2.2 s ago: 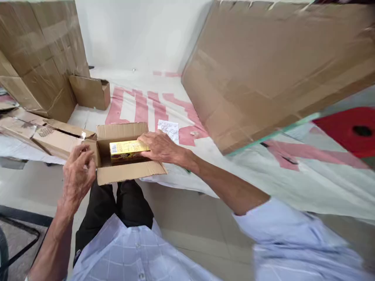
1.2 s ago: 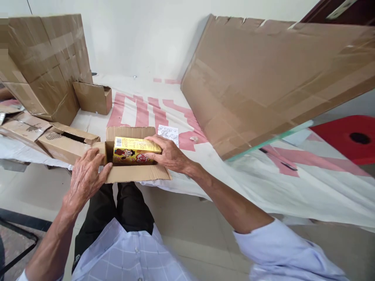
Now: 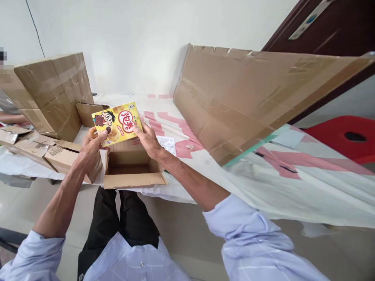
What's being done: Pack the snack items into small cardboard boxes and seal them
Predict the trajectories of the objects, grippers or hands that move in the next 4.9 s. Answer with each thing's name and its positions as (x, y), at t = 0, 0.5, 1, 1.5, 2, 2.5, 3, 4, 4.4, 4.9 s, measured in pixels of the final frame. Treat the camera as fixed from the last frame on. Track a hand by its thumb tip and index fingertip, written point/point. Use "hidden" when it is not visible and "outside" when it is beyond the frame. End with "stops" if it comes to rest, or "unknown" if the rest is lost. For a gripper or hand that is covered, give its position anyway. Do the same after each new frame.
yellow snack box: (117, 124) (118, 133) (118, 130) (148, 124) (200, 155) (178, 152) (174, 151) stops
small open cardboard box: (132, 165) (132, 165) (132, 165) (132, 165) (128, 161) (123, 163) (125, 163) (129, 168) stops
green utility knife: (179, 171) (179, 171) (179, 171) (179, 171) (179, 171) (179, 171) (171, 166) (168, 154) (135, 162) (131, 164)
left hand: (110, 130)/(106, 128) (113, 139)/(105, 131) (114, 135)/(104, 128) (126, 155)/(116, 123) (105, 181)/(117, 173) (105, 183)/(115, 174) (112, 190)/(114, 173) (119, 180)/(119, 172) (120, 175)/(120, 178) (120, 172)/(120, 168)
right hand: (130, 125)/(129, 121) (129, 129)/(129, 130) (130, 125)/(129, 128) (164, 136)/(162, 127) (204, 167)/(208, 158) (180, 161)/(186, 157) (175, 172)/(173, 169) (172, 159)/(172, 164) (143, 175)/(145, 174) (144, 175)/(142, 170)

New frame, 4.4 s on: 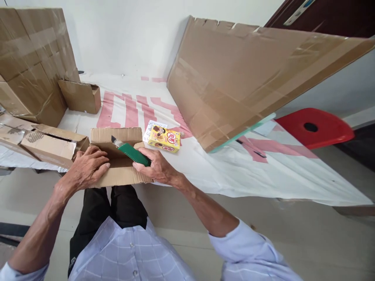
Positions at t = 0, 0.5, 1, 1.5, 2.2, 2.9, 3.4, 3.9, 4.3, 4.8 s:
small open cardboard box: (117, 158) (117, 158) (117, 157) (118, 157) (122, 156) (123, 157) (124, 158) stops
green utility knife: (131, 152) (130, 154) (129, 157) (125, 159) (146, 149) (134, 156) (130, 157) stops
left hand: (110, 164)/(109, 167) (110, 161)/(110, 157) (98, 158)/(98, 147) (95, 160)/(92, 143) (103, 162)/(98, 139) (106, 159)/(102, 147) (109, 161)/(104, 145) (109, 162)/(103, 143) stops
right hand: (135, 164)/(136, 162) (135, 163)/(133, 158) (136, 164)/(133, 159) (134, 166)/(131, 161) (150, 156)/(149, 151) (138, 162)/(134, 155) (134, 161)/(129, 157) stops

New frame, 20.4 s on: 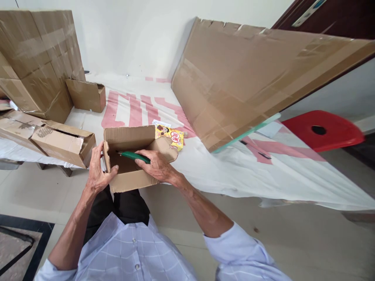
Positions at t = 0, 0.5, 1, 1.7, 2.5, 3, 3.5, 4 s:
small open cardboard box: (131, 158) (131, 158) (132, 158) (132, 157) (133, 158) (142, 160) (142, 157) (142, 157)
green utility knife: (134, 155) (134, 155) (134, 156) (134, 155) (134, 156) (144, 157) (141, 156) (137, 161)
left hand: (118, 164)/(106, 140) (117, 165)/(106, 140) (118, 164)/(107, 140) (117, 164)/(107, 139) (119, 166)/(107, 141) (127, 169)/(114, 141) (130, 171)/(116, 137) (128, 167)/(116, 139)
right hand: (136, 160)/(131, 157) (136, 160)/(132, 157) (136, 160)/(132, 157) (136, 160)/(132, 157) (137, 160)/(133, 158) (145, 161)/(140, 159) (142, 159)/(138, 158) (141, 165)/(135, 160)

